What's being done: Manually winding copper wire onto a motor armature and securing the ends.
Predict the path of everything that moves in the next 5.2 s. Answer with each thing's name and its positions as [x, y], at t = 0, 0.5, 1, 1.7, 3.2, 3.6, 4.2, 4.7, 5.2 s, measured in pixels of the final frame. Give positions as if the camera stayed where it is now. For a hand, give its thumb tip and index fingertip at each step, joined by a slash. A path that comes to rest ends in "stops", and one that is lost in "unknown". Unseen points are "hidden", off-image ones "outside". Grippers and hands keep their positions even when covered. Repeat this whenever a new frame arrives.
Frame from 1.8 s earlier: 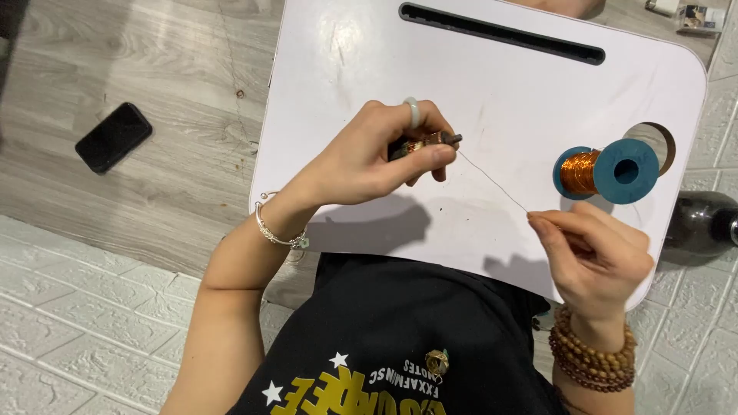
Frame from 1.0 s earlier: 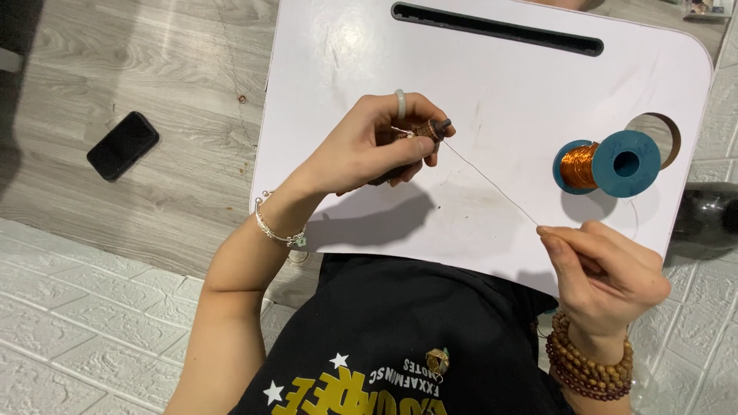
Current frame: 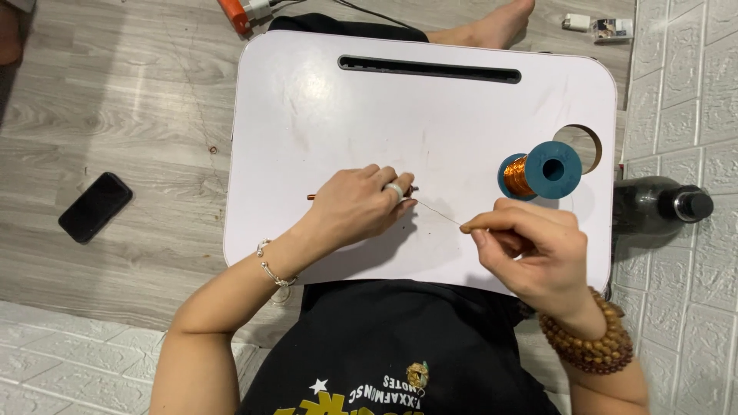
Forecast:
motor armature: [364, 194] [380, 213] [382, 207] [392, 230] [365, 191] [365, 202] [367, 204] [374, 209] [370, 210]
thin copper wire strand: [438, 212] [460, 201] [432, 203] [448, 153] [455, 196] [465, 195] [421, 182] [426, 161] [448, 182]
left hand: [406, 199]/[404, 176] [424, 220]/[410, 206] [415, 215]/[408, 206] [420, 243]/[425, 222] [387, 185]/[410, 176] [382, 181]/[407, 181] [381, 177]/[411, 183] [393, 184]/[418, 178] [390, 185]/[410, 190]
right hand: [473, 226]/[469, 232] [494, 181]/[496, 176] [458, 192]/[459, 190] [463, 83]/[464, 90] [483, 210]/[482, 210] [506, 208]/[503, 209] [413, 196]/[410, 153] [439, 142]/[445, 149] [475, 150]/[483, 157]

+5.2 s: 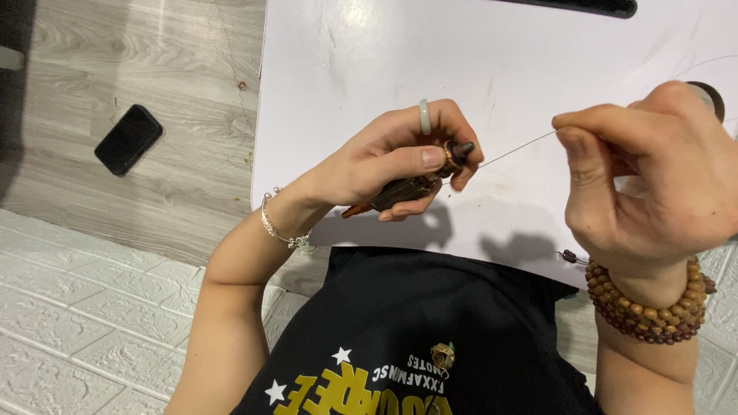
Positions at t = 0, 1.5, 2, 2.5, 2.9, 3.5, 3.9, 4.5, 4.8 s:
motor armature: [413, 184] [418, 164] [432, 183] [433, 182] [429, 124] [456, 60] [445, 63] [492, 102] [503, 80]
thin copper wire strand: [517, 149] [522, 137] [520, 175] [521, 180] [477, 138] [485, 95] [499, 88] [529, 77] [540, 87]
left hand: [443, 155]/[467, 161] [456, 177]/[476, 160] [458, 189]/[473, 161] [457, 195]/[470, 165] [455, 137]/[470, 116] [487, 64]/[495, 39] [479, 63]/[486, 65] [517, 108]/[501, 97] [530, 88]/[546, 48]
right hand: [562, 107]/[573, 117] [592, 161]/[613, 139] outside [563, 228]/[582, 243] [487, 153]/[485, 149] [497, 104]/[490, 98] [501, 76]/[497, 80] [541, 76]/[540, 77] [549, 97]/[551, 91]

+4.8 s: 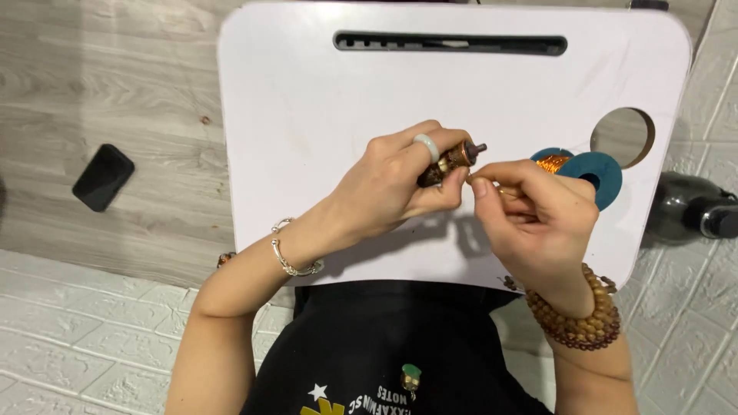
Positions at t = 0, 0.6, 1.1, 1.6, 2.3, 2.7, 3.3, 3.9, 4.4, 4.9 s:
motor armature: [437, 171] [447, 186] [446, 187] [447, 198] [434, 197] [431, 199] [437, 124] [425, 71] [447, 58] [420, 67]
thin copper wire strand: [469, 174] [497, 186] [493, 190] [513, 186] [507, 165] [499, 167] [509, 102] [497, 75] [510, 64] [501, 54]
left hand: [461, 176]/[469, 145] [483, 200]/[499, 168] [478, 199]/[504, 167] [474, 200]/[518, 179] [472, 217]/[497, 187] [466, 216]/[491, 192] [474, 132]/[501, 90] [437, 90]/[500, 24] [446, 73]/outside [457, 73]/[510, 7]
right hand: [478, 181]/[477, 180] [501, 189]/[508, 184] [500, 190]/[500, 193] [510, 185]/[507, 197] [512, 173]/[522, 180] [507, 175]/[515, 179] [520, 108]/[526, 110] [498, 94]/[504, 89] [526, 66]/[527, 57] [512, 67]/[514, 64]

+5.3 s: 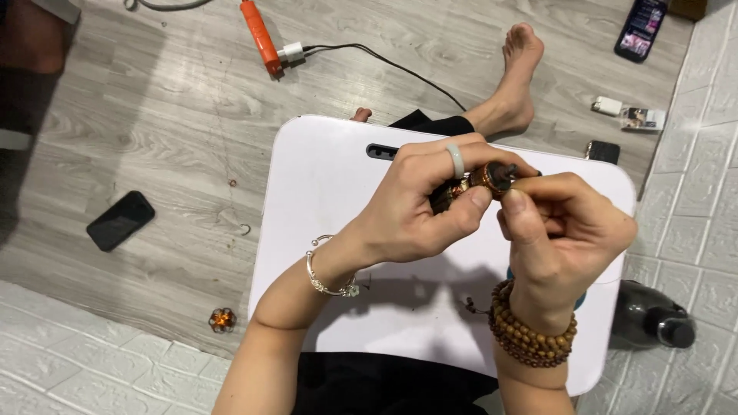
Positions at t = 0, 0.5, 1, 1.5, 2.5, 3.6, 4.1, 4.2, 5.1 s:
motor armature: [460, 189] [469, 191] [471, 198] [470, 192] [492, 199] [477, 182] [476, 182] [479, 186] [471, 189]
thin copper wire strand: [511, 184] [538, 184] [541, 177] [509, 195] [537, 201] [518, 194] [509, 197] [511, 197] [518, 193]
right hand: [514, 197]/[517, 197] [576, 197]/[579, 189] [583, 151]/[587, 149] [498, 203]/[528, 159] [538, 197]/[564, 193] [518, 204]/[541, 201] [517, 208]/[528, 202] [520, 205]/[529, 200] [527, 197]/[540, 192]

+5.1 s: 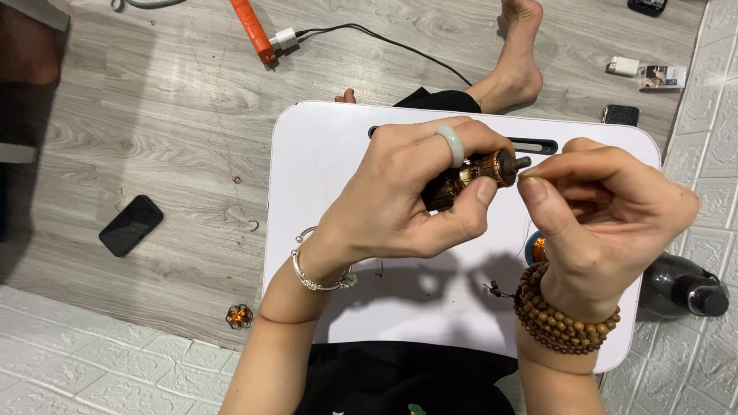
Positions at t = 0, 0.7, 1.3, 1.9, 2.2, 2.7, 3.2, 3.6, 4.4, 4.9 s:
motor armature: [462, 178] [469, 203] [481, 157] [467, 168] [460, 173] [458, 189] [455, 187] [461, 183] [464, 190] [466, 193]
thin copper wire strand: [518, 176] [492, 178] [500, 156] [502, 170] [500, 177] [523, 159] [512, 153] [500, 187] [506, 190] [510, 195]
left hand: [484, 193]/[506, 160] [481, 218]/[470, 207] [494, 162]/[470, 142] [492, 178]/[499, 134] [479, 189]/[498, 144] [477, 203]/[494, 167] [473, 201]/[496, 154] [479, 197]/[489, 157] [479, 203]/[492, 169] [476, 207]/[495, 171]
right hand: [528, 180]/[542, 174] [498, 173]/[506, 167] [504, 165]/[513, 160] [515, 177]/[520, 169] [506, 181]/[513, 175] [546, 134]/[549, 129] [488, 208]/[517, 158] [500, 188]/[510, 179] [507, 189]/[526, 188] [514, 188]/[538, 193]

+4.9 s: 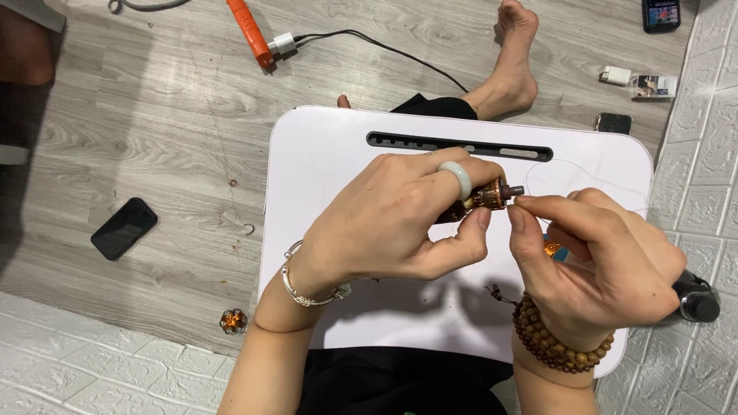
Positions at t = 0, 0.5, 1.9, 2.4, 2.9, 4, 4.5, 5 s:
motor armature: [466, 203] [470, 200] [461, 201] [467, 202] [466, 203] [448, 191] [455, 197] [463, 200]
thin copper wire strand: [509, 204] [518, 204] [506, 211] [522, 198] [512, 205] [479, 213] [483, 236] [486, 239]
left hand: [476, 217]/[494, 181] [485, 211]/[500, 176] [480, 216]/[495, 177] [489, 220]/[498, 179] [486, 216]/[499, 177] [473, 204]/[501, 185] [479, 211]/[507, 194] [488, 216]/[509, 202]
right hand: [513, 198]/[536, 203] [526, 198]/[544, 204] [513, 220]/[536, 207] [511, 208]/[528, 214] [514, 212]/[529, 212] [502, 264]/[488, 238] [496, 230]/[534, 213] [504, 213]/[534, 208]

